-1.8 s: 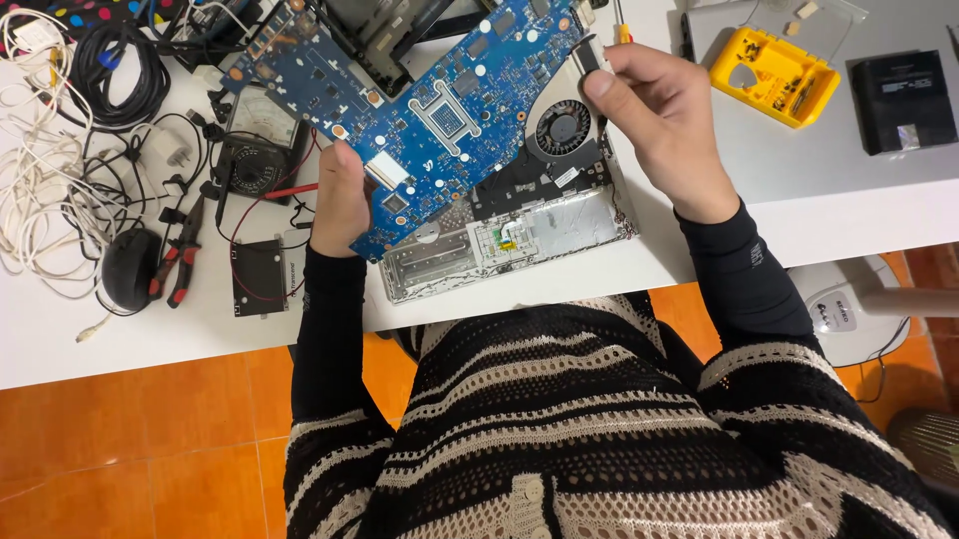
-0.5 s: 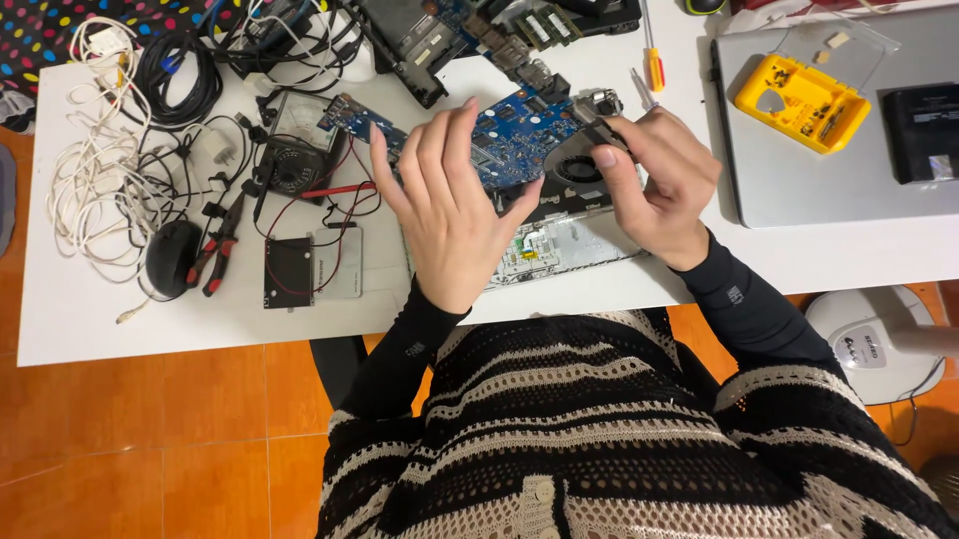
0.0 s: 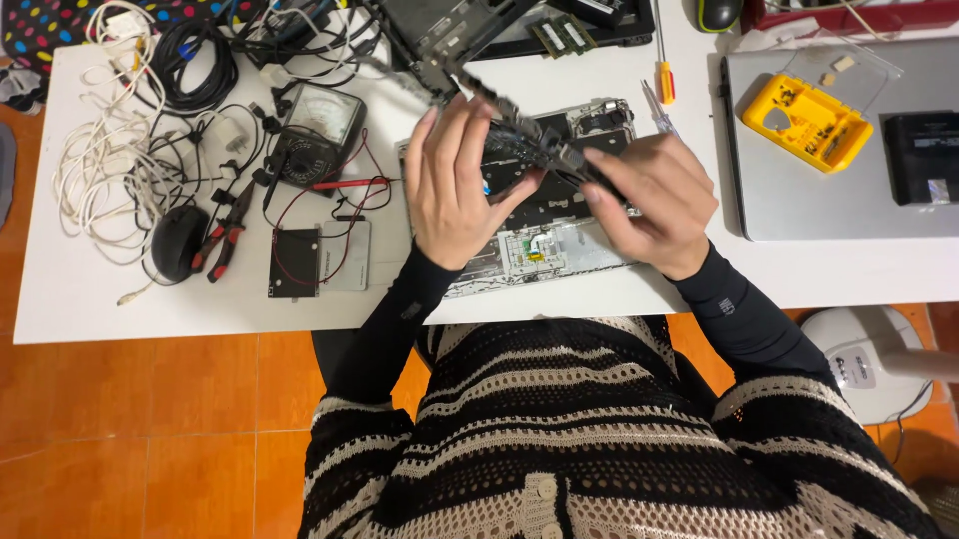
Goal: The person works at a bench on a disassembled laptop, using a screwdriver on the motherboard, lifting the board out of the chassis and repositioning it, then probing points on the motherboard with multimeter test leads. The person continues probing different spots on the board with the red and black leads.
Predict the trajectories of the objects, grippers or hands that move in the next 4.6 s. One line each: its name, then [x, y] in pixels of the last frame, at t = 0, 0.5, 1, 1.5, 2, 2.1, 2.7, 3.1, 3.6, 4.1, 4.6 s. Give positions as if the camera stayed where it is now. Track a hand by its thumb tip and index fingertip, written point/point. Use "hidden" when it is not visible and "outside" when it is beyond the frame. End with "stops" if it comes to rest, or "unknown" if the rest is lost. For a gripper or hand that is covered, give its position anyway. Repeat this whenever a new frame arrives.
blue laptop motherboard with fan: [509, 127] [490, 151] [498, 155] [489, 140] [507, 100] [514, 96] [518, 126] [544, 117] [538, 142] [571, 140] [552, 165]
left hand: [539, 169]/[477, 112] [533, 174]/[460, 117] [522, 186]/[465, 143] [526, 164]/[452, 122] [509, 169]/[451, 72] [484, 154]/[402, 63] [428, 121]/[443, 103] [447, 121]/[470, 101] [452, 132]/[483, 130] [476, 157]/[500, 135] [499, 183]/[515, 161]
right hand: [589, 177]/[596, 147] [526, 239]/[531, 204] [503, 279]/[499, 231] [541, 222]/[544, 187] [622, 119]/[615, 117] [632, 110]/[622, 109] [626, 121]/[617, 118] [654, 95]/[640, 103] [637, 124]/[628, 127] [673, 127]/[663, 128] [645, 153]/[636, 147]

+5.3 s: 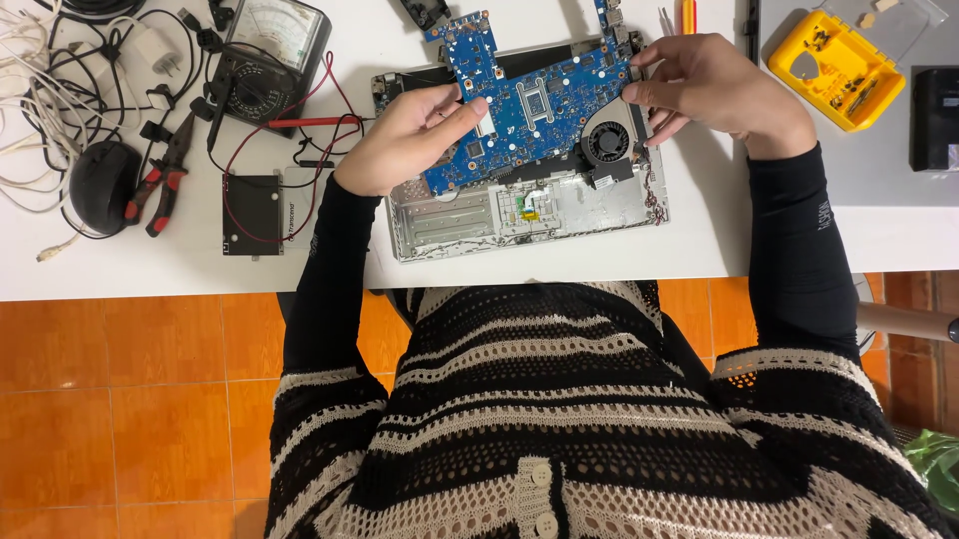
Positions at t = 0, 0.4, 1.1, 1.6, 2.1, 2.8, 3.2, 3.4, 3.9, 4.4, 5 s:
blue laptop motherboard with fan: [535, 106] [534, 109] [545, 98] [529, 100] [503, 98] stops
red multimeter probe: [313, 121] [313, 121] [313, 121] [301, 104] [234, 61] outside outside outside outside [415, 31] [546, 97]
black multimeter probe: [219, 115] [219, 115] hidden hidden hidden hidden hidden hidden [519, 30] [582, 35] [509, 68]
left hand: [481, 109]/[485, 124] [466, 105]/[477, 117] [258, 47]/[243, 0] [298, 120]/[290, 86] [242, 66]/[237, 48] [19, 39]/[11, 17] [6, 25]/[13, 1] outside [320, 38]/outside [415, 49]/[409, 19] [500, 120]/[527, 91]
right hand: [631, 97]/[632, 71] [633, 94]/[633, 72] [644, 80]/[649, 64] [631, 63]/[633, 51] [565, 39]/[569, 11] [219, 116]/[178, 108] [208, 91]/[183, 80] [244, 57]/[209, 39] [514, 35]/[533, 30] [567, 48]/[591, 31] [517, 101]/[520, 81]

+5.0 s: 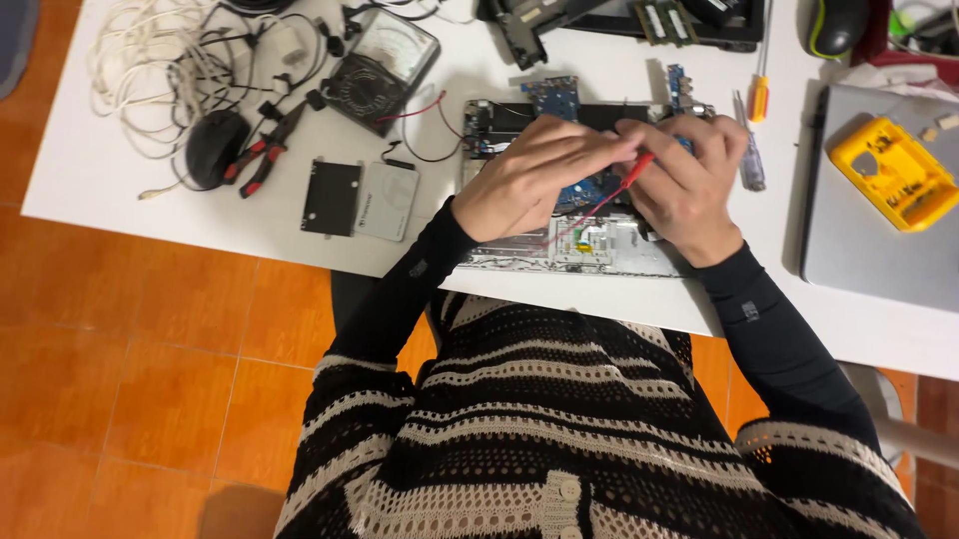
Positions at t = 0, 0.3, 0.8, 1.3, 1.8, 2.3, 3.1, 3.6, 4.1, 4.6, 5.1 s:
red multimeter probe: [638, 168] [637, 168] [650, 154] [688, 145] [729, 185] [685, 159] [626, 148] [611, 151] [605, 154] stops
black multimeter probe: [617, 138] [613, 136] [421, 106] [64, 51] [254, 50] [394, 49] [556, 114] [553, 127] [548, 135] stops
left hand: [591, 178]/[626, 160] [608, 191]/[624, 166] [393, 49]/[375, 34] [89, 66]/[117, 62] [82, 132]/[56, 112] [359, 43]/[342, 25] [557, 110]/[546, 89] [558, 118]/[551, 98] [561, 123]/[554, 99] [563, 126]/[558, 103] [555, 120]/[557, 100]
right hand: [609, 165]/[617, 150] [627, 170]/[630, 162] [680, 136]/[661, 135] [674, 124]/[678, 112] [703, 148]/[714, 147] [659, 150]/[639, 131] [635, 141]/[627, 140] [614, 145]/[608, 145] [610, 151]/[603, 151] [605, 156]/[607, 155] [606, 160]/[606, 157]

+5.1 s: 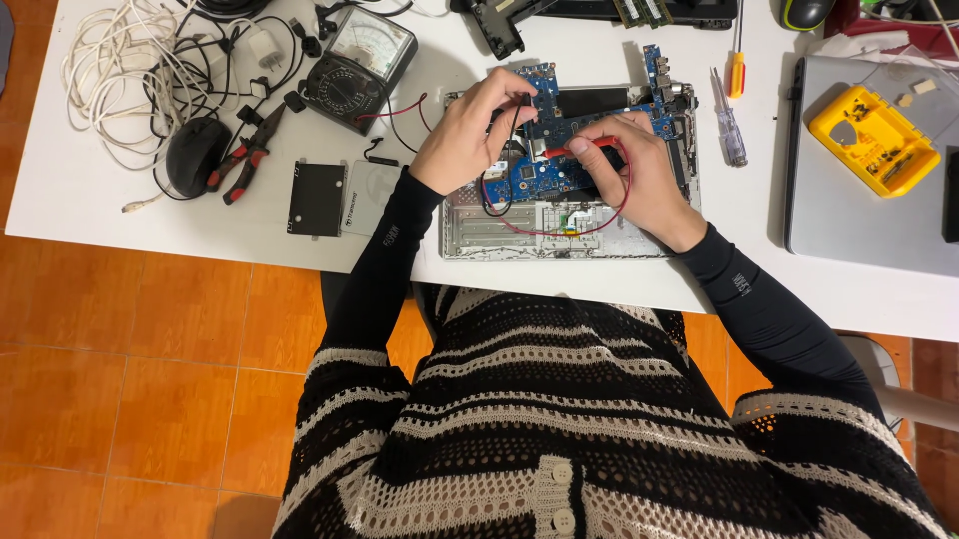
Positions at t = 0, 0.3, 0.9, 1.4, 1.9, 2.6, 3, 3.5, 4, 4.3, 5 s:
red multimeter probe: [574, 148] [575, 147] [573, 144] [573, 145] [571, 147] [598, 121] [646, 50] [671, 40] [605, 75] [583, 79] [570, 87]
black multimeter probe: [517, 130] [519, 128] [518, 125] [526, 128] [526, 130] [487, 80] [497, 69] [497, 75] [485, 95] [484, 82] [494, 87]
left hand: [522, 110]/[523, 90] [525, 113]/[522, 91] [526, 112]/[521, 90] [524, 111]/[520, 89] [527, 114]/[522, 92] [503, 85]/[491, 72] [500, 80]/[484, 72] [506, 78]/[487, 76] [506, 96]/[487, 91] [498, 83]/[480, 81] [507, 89]/[487, 85]
right hand: [575, 147]/[577, 144] [574, 147]/[577, 144] [574, 147]/[576, 141] [574, 145]/[575, 142] [572, 148]/[576, 143] [589, 136]/[590, 126] [652, 80]/[648, 47] [691, 55]/[691, 37] [624, 90]/[619, 67] [594, 102]/[595, 75] [583, 107]/[581, 85]

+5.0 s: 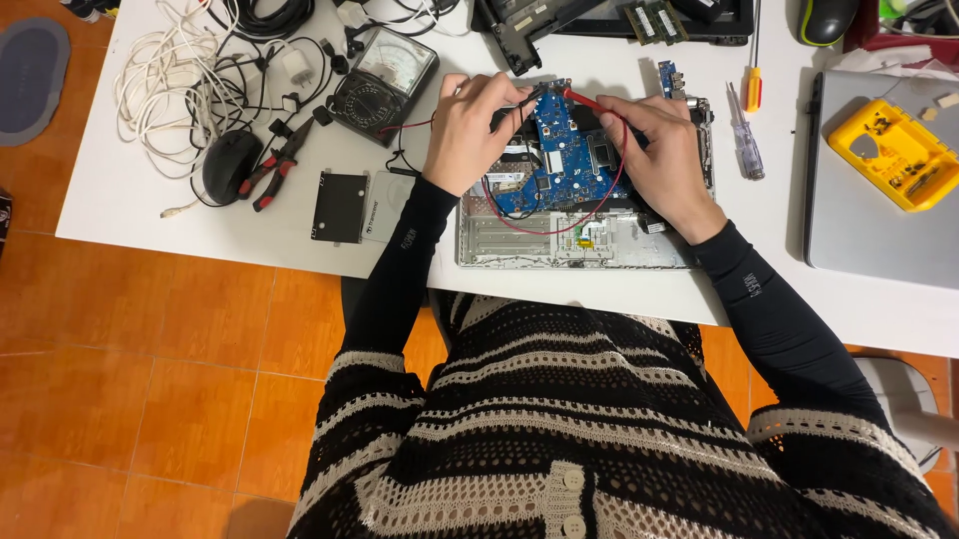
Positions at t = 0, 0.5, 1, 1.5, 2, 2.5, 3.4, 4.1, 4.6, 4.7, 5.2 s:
red multimeter probe: [590, 103] [588, 109] [590, 109] [593, 107] [618, 31] [606, 48] [614, 44] stops
black multimeter probe: [517, 103] [504, 98] [500, 100] [497, 109] [491, 21] [507, 42] [511, 39] [524, 36] [526, 42] stops
left hand: [529, 105]/[511, 102] [516, 101]/[497, 98] [512, 100]/[492, 96] [519, 110]/[500, 107] [509, 27]/[493, 9] [502, 33]/[494, 14] [504, 30]/[498, 14] [513, 32]/[507, 17] stops
right hand: [602, 121]/[601, 101] [601, 125]/[599, 105] [602, 124]/[600, 106] [603, 123]/[602, 104] [650, 26]/[642, 17] [634, 20]/[625, 23] [641, 13]/[632, 16] [641, 9]/[630, 10] [642, 14]/[630, 17] stops

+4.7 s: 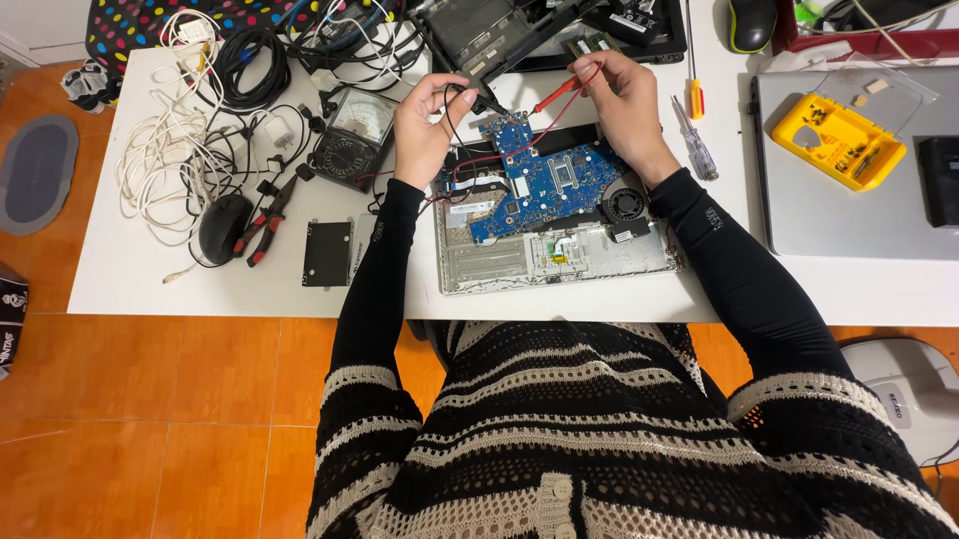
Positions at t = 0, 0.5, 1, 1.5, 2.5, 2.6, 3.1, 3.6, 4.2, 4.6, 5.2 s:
red multimeter probe: [560, 91] [560, 91] [557, 95] [557, 96] [559, 99] [559, 100] [561, 106] [549, 132] [532, 183] [506, 202] [506, 207]
black multimeter probe: [484, 100] [484, 99] [484, 102] [485, 102] [489, 108] [489, 109] [490, 114] [494, 141] [466, 176] [463, 206] [465, 207]
left hand: [472, 95]/[465, 83] [471, 95]/[465, 83] [471, 96]/[465, 84] [473, 97]/[466, 85] [476, 102]/[470, 91] [478, 104]/[471, 92] [479, 109]/[473, 95] [487, 130]/[483, 113] [456, 170]/[454, 152] [461, 201]/[459, 184] [468, 205]/[466, 187]
right hand: [579, 64]/[570, 67] [577, 65]/[569, 69] [576, 67]/[568, 71] [577, 70]/[568, 74] [580, 74]/[571, 77] [580, 75]/[571, 77] [580, 78]/[570, 80] [565, 96]/[553, 98] [545, 155]/[540, 155] [517, 181]/[518, 182] [513, 190]/[516, 191]

